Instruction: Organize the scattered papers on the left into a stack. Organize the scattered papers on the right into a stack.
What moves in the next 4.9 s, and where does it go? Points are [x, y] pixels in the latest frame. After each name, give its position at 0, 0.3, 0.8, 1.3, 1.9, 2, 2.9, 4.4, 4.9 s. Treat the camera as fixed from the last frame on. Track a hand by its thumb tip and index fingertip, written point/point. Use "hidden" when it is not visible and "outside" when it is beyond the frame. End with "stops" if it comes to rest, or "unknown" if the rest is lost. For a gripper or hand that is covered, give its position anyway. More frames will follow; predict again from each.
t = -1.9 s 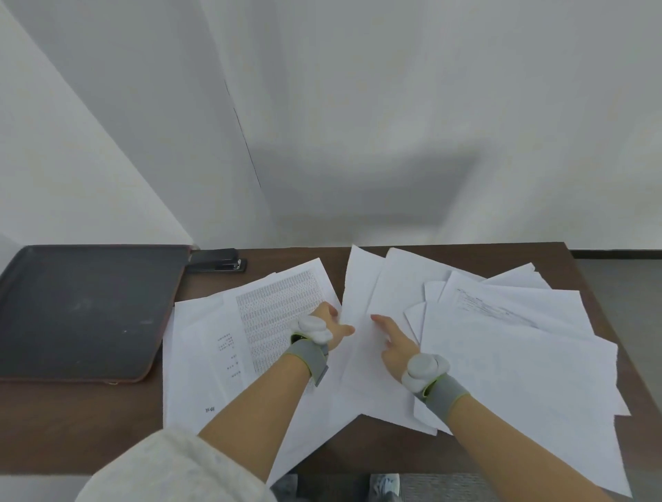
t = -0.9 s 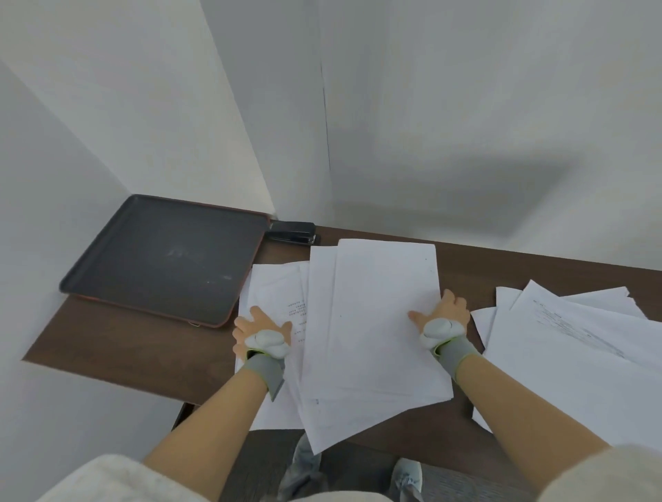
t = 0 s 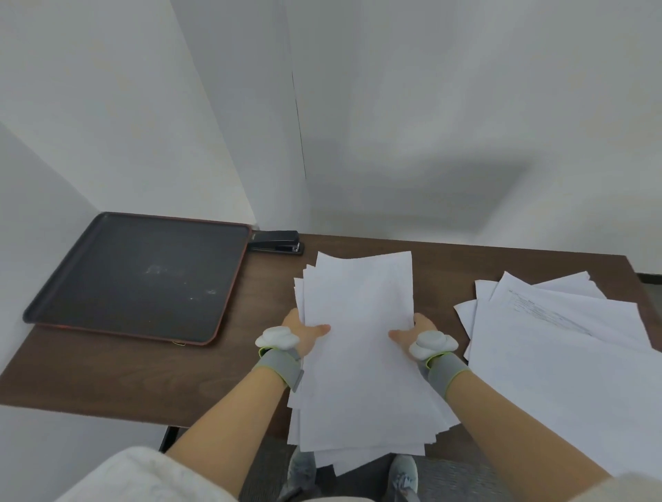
stack of white papers: [360, 354] [370, 292] [370, 267] [377, 248] [380, 268] [378, 269] [344, 317] [307, 316] [307, 316]
stack of white papers: [567, 367] [567, 367] [567, 367] [567, 367] [567, 367] [567, 367] [567, 367] [555, 350] [548, 355]
left hand: [329, 326]/[310, 318] [328, 274]/[322, 251] [337, 251]/[314, 220] [325, 225]/[327, 215] [346, 266]/[342, 245] [347, 267]/[344, 246] [320, 297]/[313, 274] [510, 313]/[489, 276] [486, 308]/[444, 289]
right hand: [388, 329]/[407, 321] [411, 279]/[414, 270] [413, 242]/[428, 215] [436, 239]/[430, 223] [405, 290]/[409, 263] [402, 289]/[407, 259] [368, 314]/[370, 302] [528, 371]/[522, 346] [599, 355]/[629, 353]

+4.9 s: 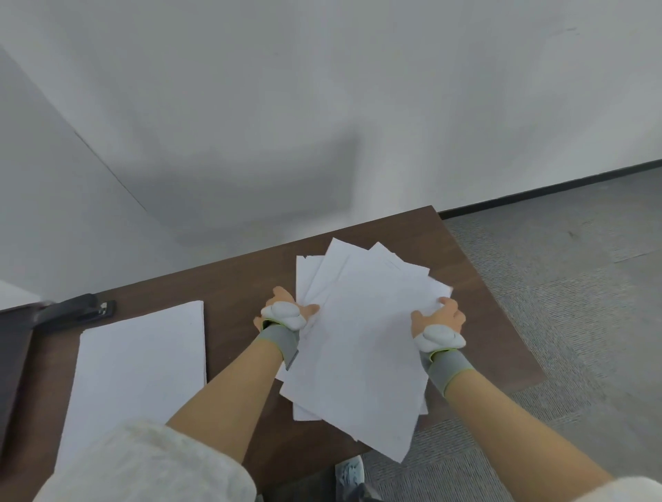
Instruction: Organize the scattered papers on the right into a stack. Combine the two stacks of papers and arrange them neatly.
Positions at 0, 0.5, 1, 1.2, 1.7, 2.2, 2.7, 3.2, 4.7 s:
stack of white papers: [360, 340] [345, 339] [301, 263] [258, 276] [250, 300] [248, 311] [243, 289] [109, 399] outside
left hand: [317, 305]/[279, 298] [314, 313]/[300, 296] [272, 277]/[266, 255] [252, 280]/[240, 256] [258, 298]/[242, 277] [247, 294]/[232, 277] [245, 299]/[234, 288] [140, 356]/[141, 343] [33, 345]/[17, 307]
right hand: [419, 313]/[443, 300] [396, 297]/[419, 282] [373, 248]/[372, 236] [343, 247]/[340, 234] [329, 288]/[325, 264] [322, 284]/[323, 261] [314, 289]/[314, 274] [217, 329]/[222, 321] [125, 325]/[145, 288]

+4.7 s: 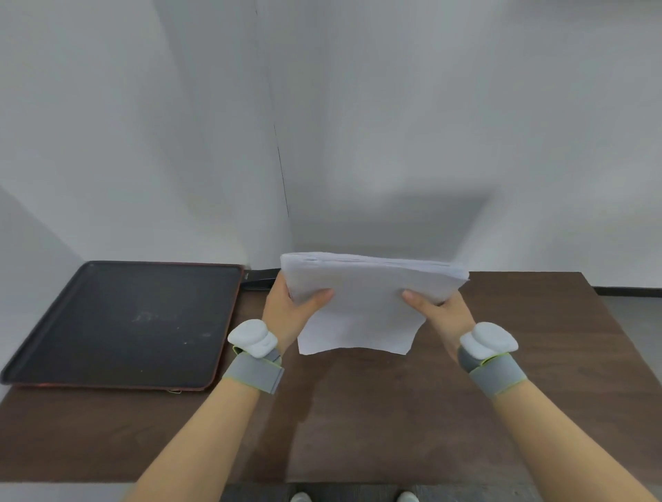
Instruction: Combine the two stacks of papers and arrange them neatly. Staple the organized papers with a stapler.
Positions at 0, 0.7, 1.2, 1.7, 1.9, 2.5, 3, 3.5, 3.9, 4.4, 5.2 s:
stack of white papers: [366, 300] [364, 302] [362, 317] [356, 353] [357, 349] [366, 342] [372, 360] stops
black stapler: [262, 279] [262, 279] [262, 279] [262, 279] [262, 279] [280, 296] [303, 311] [309, 313] [297, 319] [289, 321] [286, 323]
left hand: [332, 289]/[315, 261] [329, 285]/[318, 262] [335, 313]/[333, 292] [331, 334]/[329, 323] [324, 318]/[324, 316] [284, 296]/[283, 281] [310, 313]/[308, 303] [313, 280]/[304, 287] [327, 280]/[315, 272] [327, 281]/[314, 269] [322, 286]/[319, 268]
right hand: [404, 293]/[404, 272] [400, 295]/[396, 278] [385, 312]/[386, 302] [376, 340]/[373, 333] [374, 338]/[375, 330] [381, 332]/[385, 326] [386, 348]/[389, 340] [385, 349]/[386, 340] [386, 350]/[387, 342] [390, 298]/[398, 286] [364, 302]/[370, 289]

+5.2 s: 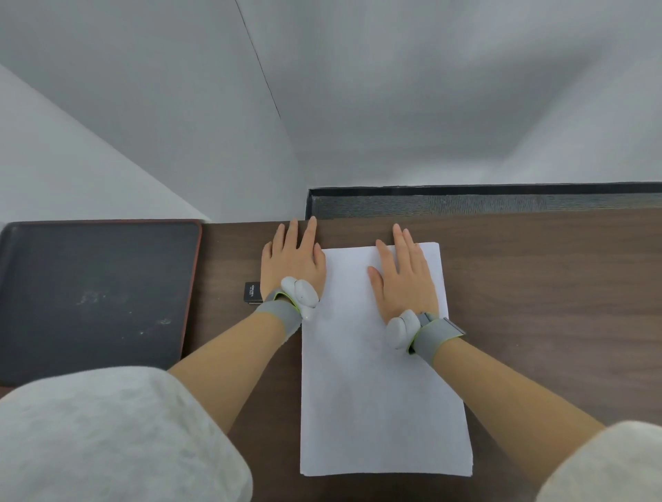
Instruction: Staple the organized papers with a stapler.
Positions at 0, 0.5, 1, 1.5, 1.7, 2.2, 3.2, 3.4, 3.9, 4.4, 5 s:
black stapler: [271, 293] [274, 292] [270, 293] [268, 352] [268, 383] [265, 409] [262, 402] [262, 402] [262, 403] [263, 403] [257, 405]
left hand: [313, 247]/[308, 217] [311, 252]/[311, 220] [305, 249]/[294, 229] [301, 296]/[287, 280] [303, 326]/[291, 307] [307, 348]/[291, 321] [323, 329]/[310, 295] [320, 331]/[308, 297] [318, 332]/[307, 301] [320, 334]/[309, 303] [287, 324]/[292, 319]

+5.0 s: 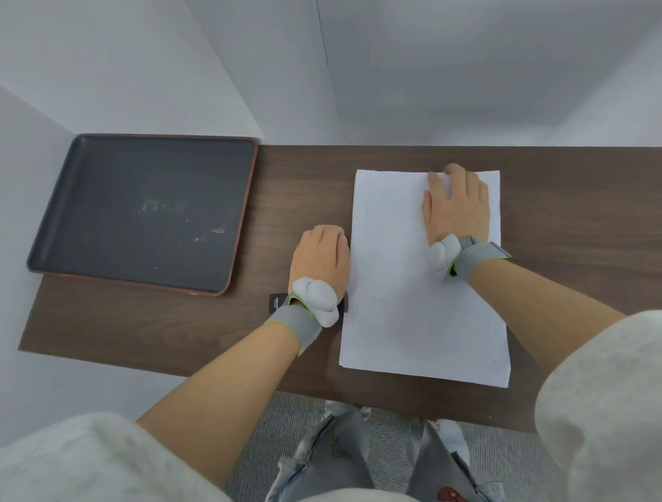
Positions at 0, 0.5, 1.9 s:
black stapler: [305, 303] [309, 304] [283, 161]
left hand: [335, 238]/[338, 238] [325, 316]/[328, 284] [352, 194]/[343, 170]
right hand: [432, 193]/[438, 179] [418, 199]/[430, 189] [469, 234]/[488, 206]

